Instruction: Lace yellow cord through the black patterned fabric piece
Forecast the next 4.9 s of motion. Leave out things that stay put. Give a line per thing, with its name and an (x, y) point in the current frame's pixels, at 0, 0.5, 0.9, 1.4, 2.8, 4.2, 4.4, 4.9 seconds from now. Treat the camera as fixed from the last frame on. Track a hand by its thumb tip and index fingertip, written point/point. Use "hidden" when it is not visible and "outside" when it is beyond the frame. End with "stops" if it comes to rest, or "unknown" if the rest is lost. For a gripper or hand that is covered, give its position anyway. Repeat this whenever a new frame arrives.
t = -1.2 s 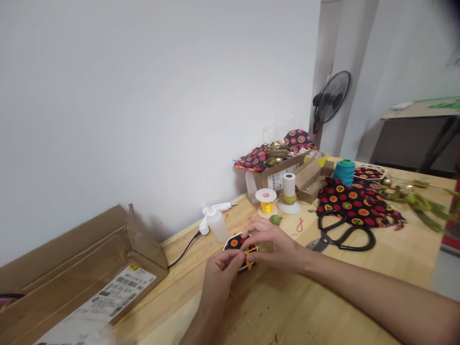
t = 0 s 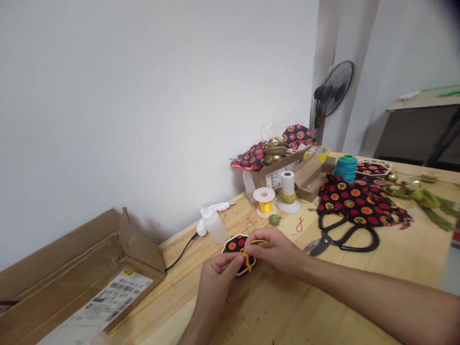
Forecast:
yellow knotted cord: (247, 257) (245, 256) (245, 257) (250, 259) (240, 263) stops
left hand: (246, 255)/(249, 253) (244, 256)/(247, 252) (245, 256)/(249, 253) (248, 258)/(252, 253) (236, 259)/(241, 266) (232, 254)/(240, 261) (231, 256)/(239, 260) (235, 261)/(243, 269)
right hand: (247, 248)/(245, 255) (246, 246)/(245, 254) (246, 243)/(248, 257) (247, 246)/(250, 259) (255, 225)/(253, 225) (253, 249)/(260, 258) (244, 309)/(250, 309) (243, 286)/(244, 294)

